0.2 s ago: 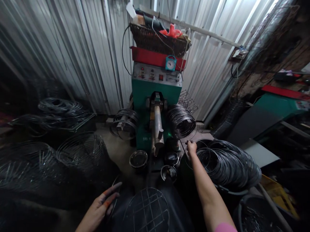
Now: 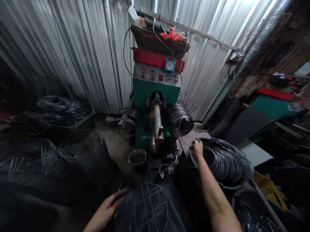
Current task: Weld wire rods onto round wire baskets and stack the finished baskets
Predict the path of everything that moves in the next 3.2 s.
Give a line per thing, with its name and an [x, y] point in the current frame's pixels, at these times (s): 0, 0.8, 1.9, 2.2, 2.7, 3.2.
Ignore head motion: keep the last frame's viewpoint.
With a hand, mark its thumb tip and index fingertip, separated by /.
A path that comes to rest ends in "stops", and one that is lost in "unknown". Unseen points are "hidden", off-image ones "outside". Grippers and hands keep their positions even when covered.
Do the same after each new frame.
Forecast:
round wire grid basket base: [145, 208] [146, 216] [147, 213] [147, 213] [147, 213] [147, 218]
large wire ring: [200, 155] [185, 196] [147, 214] [147, 216] [148, 214] [147, 219]
left hand: [125, 197]/[127, 190] [126, 230]/[129, 194] [130, 211]/[129, 198] [130, 214]/[131, 202] outside/[126, 203] outside/[129, 206]
right hand: [193, 137]/[194, 140] [180, 171]/[181, 169] [163, 192]/[162, 187] [163, 195]/[161, 191] [163, 201]/[161, 192] [165, 206]/[164, 200]

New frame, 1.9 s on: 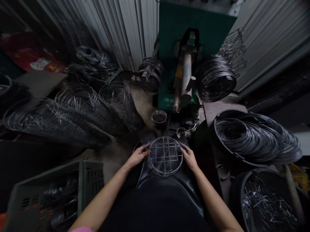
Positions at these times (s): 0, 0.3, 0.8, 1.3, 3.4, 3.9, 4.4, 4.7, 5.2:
large wire ring: [165, 157] [165, 158] [165, 157] [165, 159] hidden [171, 151] [168, 154] [167, 156] [166, 158]
left hand: [152, 151]/[152, 143] [153, 152]/[154, 146] [156, 173]/[149, 145] [149, 177]/[152, 148] [161, 160]/[161, 145] [156, 141]/[158, 137] [154, 145]/[154, 138] [158, 147]/[159, 142] [157, 146]/[159, 142]
right hand: [180, 147]/[179, 144] [180, 149]/[178, 146] [179, 153]/[178, 147] [180, 157]/[180, 152] unknown

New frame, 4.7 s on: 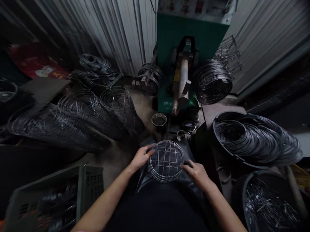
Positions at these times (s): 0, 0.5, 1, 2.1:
left hand: [157, 150]/[158, 145] [156, 149]/[159, 145] [157, 151]/[158, 145] [158, 173]/[153, 148]
right hand: [186, 168]/[179, 166] [182, 158]/[181, 152] [183, 155]/[180, 150] [180, 160]/[180, 151]

